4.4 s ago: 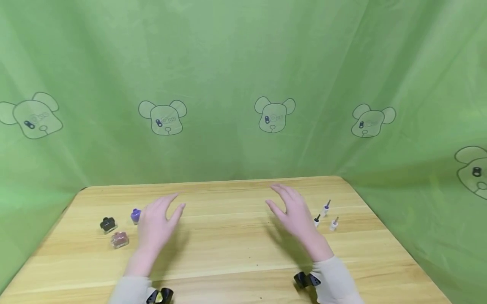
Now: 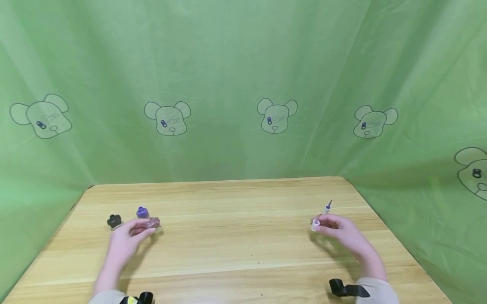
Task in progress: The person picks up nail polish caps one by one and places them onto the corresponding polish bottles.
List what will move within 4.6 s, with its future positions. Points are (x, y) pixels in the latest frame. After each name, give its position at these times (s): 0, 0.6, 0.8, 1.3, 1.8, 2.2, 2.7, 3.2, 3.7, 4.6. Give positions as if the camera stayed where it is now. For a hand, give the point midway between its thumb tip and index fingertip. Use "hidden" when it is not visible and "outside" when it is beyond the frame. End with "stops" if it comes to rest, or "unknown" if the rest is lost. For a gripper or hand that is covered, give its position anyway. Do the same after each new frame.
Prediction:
dusty pink nail polish bottle: (153, 223) (182, 222) (194, 223) (209, 221) (224, 215) (226, 213) (234, 219) (237, 222) (239, 224) (241, 225)
white cap with pink brush: (315, 224) (290, 225) (284, 224) (264, 219) (253, 213) (254, 209) (255, 209) (256, 213) (255, 215) (252, 220)
left hand: (166, 223) (195, 223) (206, 224) (222, 221) (236, 216) (239, 214) (246, 220) (250, 223) (251, 224) (255, 225)
right hand: (324, 222) (299, 225) (293, 224) (273, 219) (263, 213) (263, 210) (264, 210) (265, 214) (265, 216) (261, 221)

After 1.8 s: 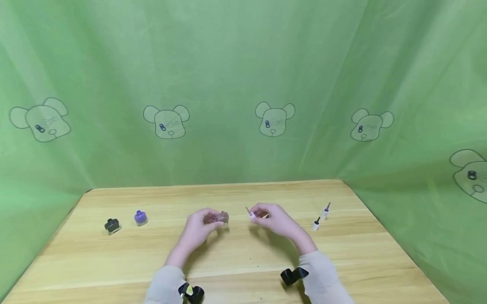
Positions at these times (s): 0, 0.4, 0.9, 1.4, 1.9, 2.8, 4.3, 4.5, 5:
dusty pink nail polish bottle: (222, 218) (225, 216) (233, 222) (236, 225) (238, 226) (240, 228) stops
white cap with pink brush: (252, 215) (252, 211) (254, 212) (254, 216) (254, 218) (250, 222) (244, 218) stops
left hand: (235, 218) (238, 217) (245, 222) (248, 226) (250, 227) (253, 228) (253, 227) stops
right hand: (262, 216) (261, 213) (262, 213) (264, 216) (263, 219) (260, 223) (252, 215) (253, 216) (253, 211)

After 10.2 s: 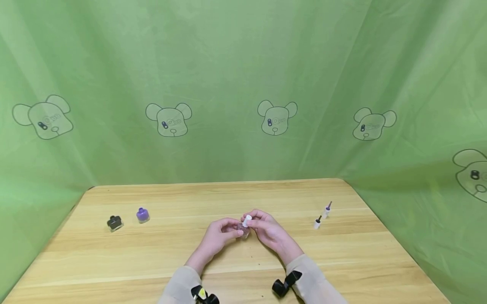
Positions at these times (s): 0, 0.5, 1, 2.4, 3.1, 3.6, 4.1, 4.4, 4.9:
dusty pink nail polish bottle: (243, 231) (244, 232) (244, 233) (224, 215) (213, 206) (207, 201) stops
white cap with pink brush: (247, 220) (248, 222) (248, 222) (226, 206) (214, 197) (208, 193) stops
left hand: (254, 226) (255, 228) (254, 228) (234, 212) (224, 204) (218, 199) stops
right hand: (259, 219) (260, 221) (260, 221) (286, 194) (342, 182) (379, 186) (382, 194) (379, 199) (372, 203)

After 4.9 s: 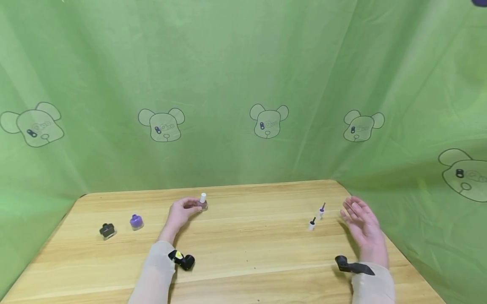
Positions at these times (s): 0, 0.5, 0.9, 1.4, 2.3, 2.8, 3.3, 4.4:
left hand: (213, 204) (212, 203) (211, 203) (208, 202) (195, 210) (178, 214) (153, 214) (150, 218)
right hand: (363, 201) (352, 204) (346, 205) (339, 207) (332, 208) stops

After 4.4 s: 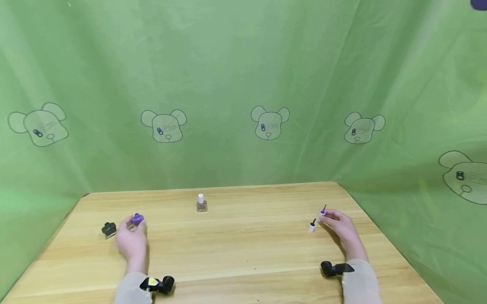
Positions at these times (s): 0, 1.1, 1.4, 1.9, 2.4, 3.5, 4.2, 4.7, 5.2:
purple nail polish bottle: (137, 220) (148, 219) (150, 219) (159, 218) (171, 219) (207, 230) (210, 230) (214, 233) (218, 235)
white cap with purple brush: (322, 214) (325, 230) (323, 232) (315, 238) (299, 242) (255, 231) (248, 222) (247, 223) (247, 226)
left hand: (151, 218) (161, 218) (164, 218) (173, 216) (184, 218) (220, 228) (225, 230) (228, 231) (232, 234)
right hand: (331, 213) (335, 228) (333, 231) (326, 237) (309, 242) (265, 230) (258, 222) (258, 224) (254, 227)

